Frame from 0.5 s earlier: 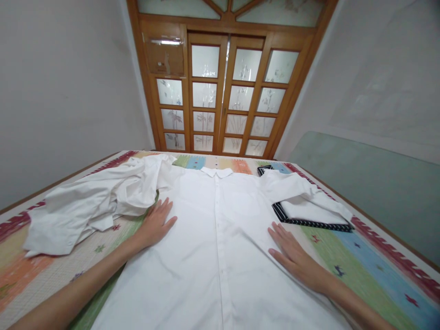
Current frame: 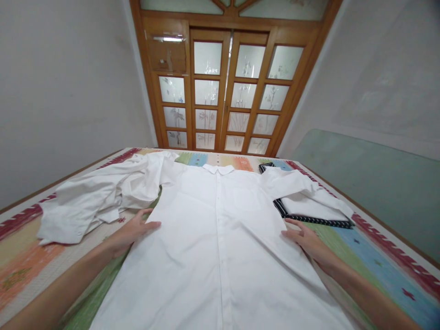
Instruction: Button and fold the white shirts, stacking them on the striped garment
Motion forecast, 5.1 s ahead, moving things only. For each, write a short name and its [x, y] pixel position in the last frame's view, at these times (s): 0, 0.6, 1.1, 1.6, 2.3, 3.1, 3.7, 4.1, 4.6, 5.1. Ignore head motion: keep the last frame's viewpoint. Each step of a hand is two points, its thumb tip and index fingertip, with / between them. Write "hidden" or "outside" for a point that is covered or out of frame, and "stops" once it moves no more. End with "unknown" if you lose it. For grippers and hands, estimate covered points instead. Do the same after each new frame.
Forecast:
left hand: [164, 223]/[158, 213] [148, 246]/[145, 229] [178, 214]/[176, 205] [201, 206]/[200, 197] [202, 202]/[196, 194] [216, 200]/[221, 200] [219, 199]/[217, 198] [214, 189]/[210, 189] [216, 199]/[217, 200] [214, 205]/[216, 199]
right hand: [281, 232]/[283, 222] [293, 249]/[296, 228] [257, 220]/[255, 214] [220, 197]/[220, 199] [219, 194]/[220, 198] [223, 196]/[226, 199] [226, 194]/[229, 197] [228, 192]/[229, 194] [225, 194]/[225, 190] [225, 189]/[228, 182]

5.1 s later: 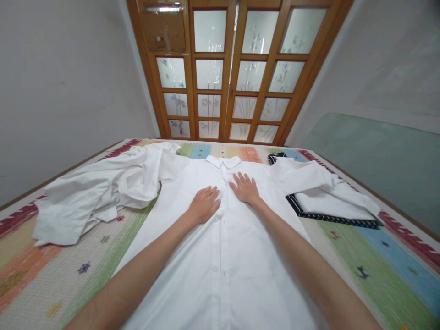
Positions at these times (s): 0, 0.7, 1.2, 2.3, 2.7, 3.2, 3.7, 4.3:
white collared button-up shirt: [221, 225] [222, 224] [222, 219] [224, 218] [222, 217] [222, 215] [222, 217] [223, 220]
left hand: [219, 202]/[220, 194] [217, 199]/[216, 188] [217, 198]/[215, 188] [219, 195]/[212, 182] [217, 185]/[208, 175] [204, 169]/[198, 164] [201, 165]/[194, 161] [217, 216]/[212, 210]
right hand: [230, 183]/[234, 175] [240, 173]/[243, 170] [245, 165]/[246, 162] [244, 169]/[245, 165] [244, 196]/[243, 185] [268, 236]/[261, 213] unknown

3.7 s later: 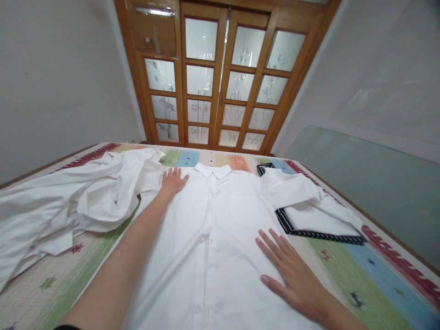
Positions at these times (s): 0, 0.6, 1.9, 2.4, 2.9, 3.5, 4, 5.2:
white collared button-up shirt: [209, 234] [210, 243] [206, 256] [208, 257] [206, 249] [205, 251] [206, 245] [207, 250]
left hand: [187, 176]/[180, 170] [203, 241]/[197, 232] [130, 247]/[128, 246] [124, 271]/[127, 269] [108, 306]/[107, 305] [106, 276]/[101, 277] [171, 214]/[168, 205] [197, 230]/[199, 209]

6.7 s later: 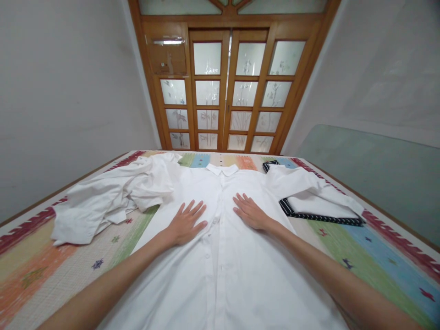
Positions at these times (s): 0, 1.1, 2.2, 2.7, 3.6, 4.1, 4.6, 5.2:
left hand: [207, 223]/[206, 207] [209, 184]/[204, 178] [198, 184]/[193, 179] [197, 194]/[193, 186] [196, 194]/[195, 187] [196, 194]/[195, 187] [215, 195]/[214, 189] [220, 203]/[218, 191]
right hand: [233, 209]/[233, 199] [235, 186]/[237, 180] [236, 183]/[241, 178] [228, 202]/[224, 199] [199, 321]/[198, 309] outside [225, 271]/[218, 270] [240, 273]/[243, 275]

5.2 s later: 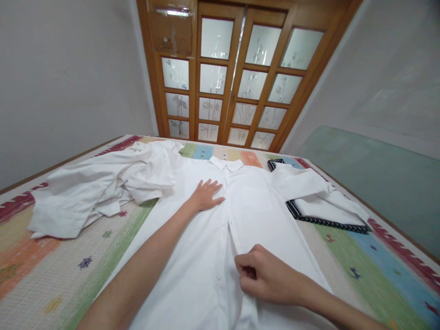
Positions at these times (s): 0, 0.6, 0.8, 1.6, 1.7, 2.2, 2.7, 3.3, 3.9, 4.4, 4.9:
left hand: [224, 199]/[222, 186] [222, 198]/[227, 196] [219, 197]/[227, 195] [225, 200]/[224, 197] [226, 200]/[224, 198] [225, 199]/[223, 196] [225, 199]/[225, 199] [224, 198]/[226, 200] [225, 199]/[224, 206] [226, 198]/[226, 202] [225, 197]/[227, 199]
right hand: [249, 281]/[253, 284] [228, 209]/[233, 211] [224, 197]/[228, 199] [230, 198]/[228, 193] [231, 198]/[228, 190] [229, 201]/[226, 193] [233, 196]/[233, 198] [232, 195]/[229, 193] stops

